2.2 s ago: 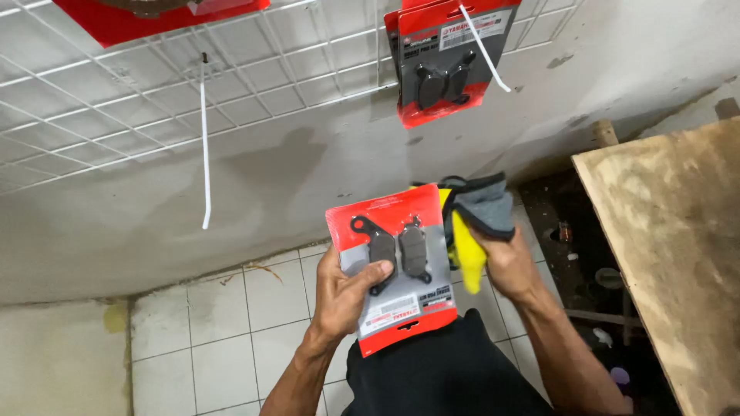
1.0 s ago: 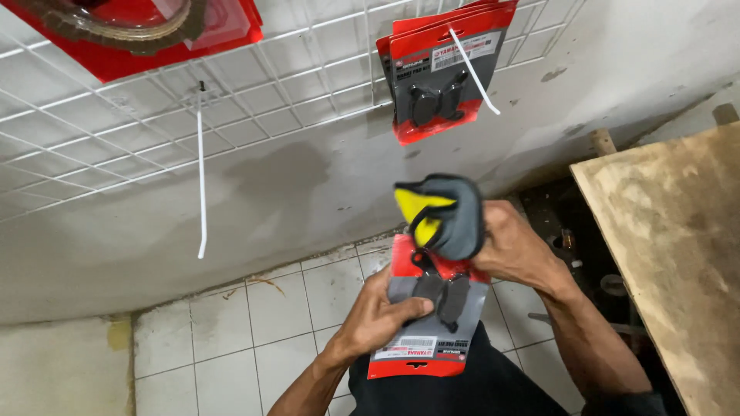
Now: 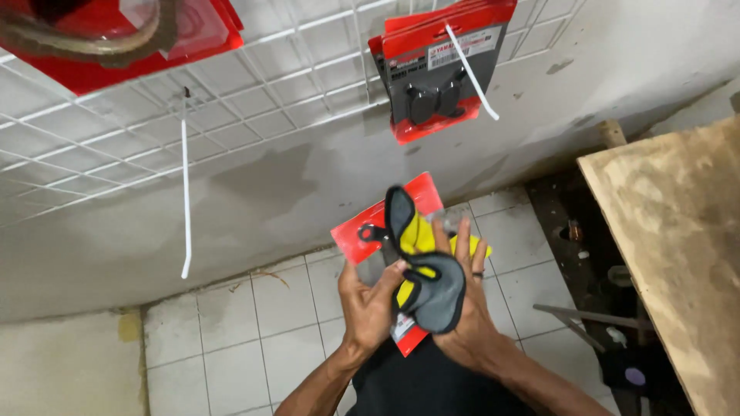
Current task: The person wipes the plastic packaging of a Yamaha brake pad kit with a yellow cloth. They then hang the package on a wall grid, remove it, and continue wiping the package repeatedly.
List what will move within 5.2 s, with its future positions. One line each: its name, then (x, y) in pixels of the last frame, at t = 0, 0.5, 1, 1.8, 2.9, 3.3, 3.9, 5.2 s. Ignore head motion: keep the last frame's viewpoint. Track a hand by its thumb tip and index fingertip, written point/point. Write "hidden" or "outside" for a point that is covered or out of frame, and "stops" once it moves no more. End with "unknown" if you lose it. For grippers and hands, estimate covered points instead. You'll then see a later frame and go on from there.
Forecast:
red and grey Yamaha brake pad package: (395, 261) (399, 267) (382, 259) (399, 293) (360, 233) (376, 249) (379, 263) (390, 275)
yellow and grey cloth: (425, 263) (459, 255) (462, 285) (454, 224) (416, 295) (472, 246) (452, 288) (379, 279)
left hand: (401, 266)/(393, 247) (397, 272)/(387, 256) (382, 254)/(367, 245) (391, 292)/(388, 273) (352, 235)/(343, 233) (366, 248)/(357, 238) (367, 263)/(366, 243) (326, 253)/(374, 210)
right hand: (420, 299)/(415, 259) (459, 269)/(454, 237) (447, 243)/(444, 219) (448, 247)/(438, 220) (397, 330)/(393, 301) (473, 273)/(467, 268) (452, 301)/(440, 298) (379, 314)/(374, 278)

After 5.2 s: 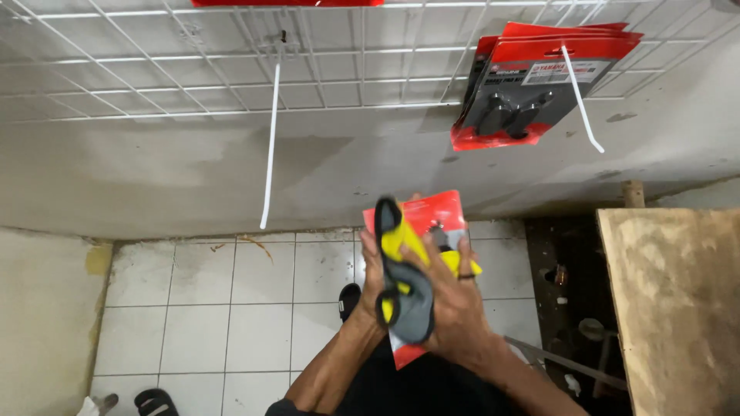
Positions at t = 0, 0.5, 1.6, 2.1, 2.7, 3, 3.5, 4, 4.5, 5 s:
red and grey Yamaha brake pad package: (419, 270) (413, 276) (424, 293) (408, 294) (433, 312) (426, 301) (419, 268) (437, 305) (376, 241) (389, 225)
yellow and grey cloth: (405, 272) (421, 241) (402, 254) (455, 239) (476, 254) (451, 241) (467, 271) (455, 248) (443, 296) (463, 275)
left hand: (361, 234)/(413, 203) (366, 252)/(429, 242) (370, 234)/(421, 207) (341, 236)/(386, 208) (434, 313)/(442, 286) (429, 301)/(437, 278) (422, 266)/(408, 249) (440, 309)/(447, 288) (370, 243)/(364, 222) (385, 222)/(368, 205)
right hand: (397, 306)/(401, 270) (412, 270)/(423, 241) (388, 288)/(385, 250) (437, 268)/(460, 234) (462, 265)/(473, 262) (446, 253)/(463, 258) (461, 263)/(459, 297) (449, 258)/(460, 260) (432, 296)/(427, 300) (454, 255)/(450, 269)

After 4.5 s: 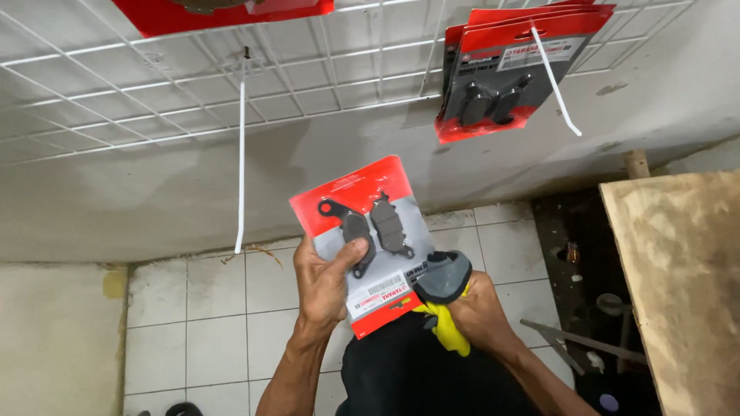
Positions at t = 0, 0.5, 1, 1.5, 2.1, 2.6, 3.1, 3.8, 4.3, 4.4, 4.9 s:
red and grey Yamaha brake pad package: (367, 244) (378, 226) (376, 217) (412, 292) (421, 285) (399, 267) (427, 272) (391, 248) (395, 223) (407, 224) (421, 260)
yellow and grey cloth: (443, 291) (461, 268) (422, 300) (500, 259) (469, 216) (399, 271) (396, 275) (406, 260) (480, 276) (472, 278) (475, 265)
left hand: (360, 247)/(352, 226) (374, 224)/(355, 208) (368, 229)/(338, 216) (315, 263)/(414, 259) (372, 272)/(410, 269) (357, 262)/(386, 252) (380, 262)/(424, 234) (345, 240)/(382, 231) (344, 226)/(374, 202) (361, 227)/(392, 212) (415, 286)/(414, 263)
right hand: (431, 293)/(426, 297) (450, 249)/(447, 264) (409, 283)/(412, 287) (489, 263)/(485, 252) (451, 258)/(452, 238) (398, 308)/(404, 272) (388, 309)/(398, 262) (404, 291)/(409, 253) (471, 276)/(462, 267) (458, 281)/(460, 280) (459, 258)/(464, 244)

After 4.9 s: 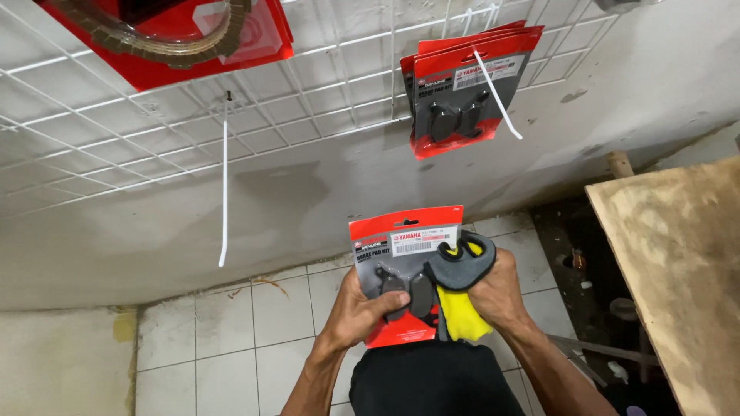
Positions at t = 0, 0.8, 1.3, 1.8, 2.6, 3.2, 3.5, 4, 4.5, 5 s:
red and grey Yamaha brake pad package: (407, 275) (393, 288) (371, 256) (388, 266) (412, 296) (372, 253) (350, 232) (362, 233) (391, 260) (409, 286)
yellow and grey cloth: (460, 277) (455, 252) (437, 293) (447, 293) (412, 248) (435, 286) (454, 294) (441, 260) (459, 263) (498, 205)
left hand: (403, 300)/(400, 278) (381, 312)/(389, 280) (374, 279)/(366, 262) (384, 290)/(378, 267) (392, 310)/(410, 286) (379, 271)/(365, 260) (359, 251)/(334, 235) (381, 243)/(351, 233) (405, 279)/(392, 277) (396, 311)/(399, 299)
right hand: (445, 271)/(448, 258) (453, 271)/(452, 257) (419, 301)/(422, 292) (439, 299)/(429, 291) (432, 267)/(434, 254) (421, 287)/(418, 286) (442, 284)/(430, 285) (436, 262)/(428, 257) (443, 267)/(444, 249) (493, 223)/(494, 207)

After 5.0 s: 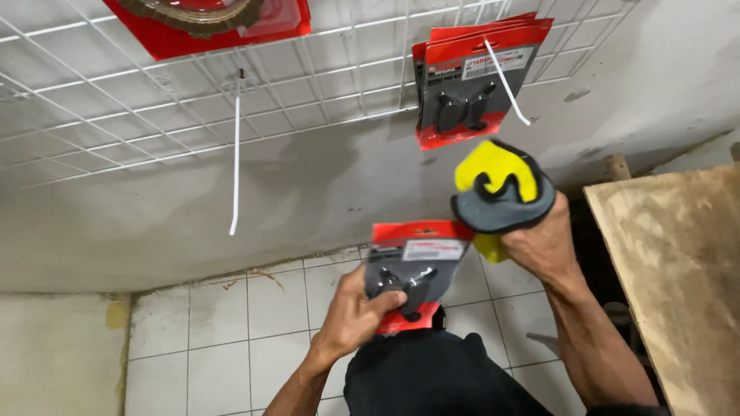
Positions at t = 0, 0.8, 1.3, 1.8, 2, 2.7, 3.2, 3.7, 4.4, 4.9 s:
red and grey Yamaha brake pad package: (410, 274) (400, 270) (388, 251) (364, 219) (362, 217) (392, 283) (402, 277) (405, 262) (401, 264) (409, 271)
yellow and grey cloth: (501, 194) (457, 254) (451, 239) (422, 278) (429, 264) (468, 249) (520, 207) (385, 296) (420, 227) (437, 222)
left hand: (398, 298)/(400, 287) (402, 282)/(389, 271) (394, 269)/(380, 260) (379, 231)/(351, 224) (379, 232)/(350, 223) (288, 272)/(408, 252) (357, 254)/(430, 247) (367, 253)/(405, 243) (361, 259)/(392, 247) (366, 258)/(407, 260)
right hand: (496, 212)/(497, 196) (462, 232)/(459, 221) (441, 252)/(439, 236) (405, 261)/(405, 249) (402, 278)/(403, 263) (454, 253)/(450, 245) (528, 200)/(521, 186) (387, 331)/(373, 291) (409, 274)/(411, 229) (425, 251)/(418, 226)

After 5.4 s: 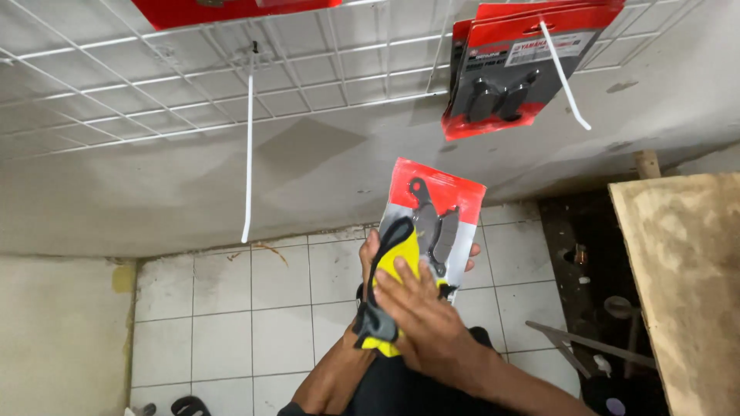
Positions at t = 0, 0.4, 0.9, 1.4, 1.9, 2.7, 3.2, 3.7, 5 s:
red and grey Yamaha brake pad package: (425, 237) (417, 258) (426, 319) (405, 294) (414, 288) (402, 284) (413, 276) (424, 311) (433, 311)
yellow and grey cloth: (391, 281) (425, 249) (448, 263) (477, 247) (465, 248) (458, 227) (467, 248) (429, 246) (450, 242)
left hand: (374, 239)/(449, 225) (373, 243)/(453, 233) (391, 310)/(410, 306) (405, 294)/(391, 294) (404, 290)/(401, 285) (401, 281)/(390, 282) (411, 271)/(398, 276) (420, 308)/(414, 311) (423, 304)/(419, 304)
right hand: (387, 331)/(373, 290) (448, 259)/(420, 237) (438, 255)/(448, 264) (472, 224)/(478, 248) (447, 247)/(449, 244) (438, 230)/(449, 233) (449, 253)/(452, 252) (446, 256)/(448, 250) (457, 247)/(455, 241)

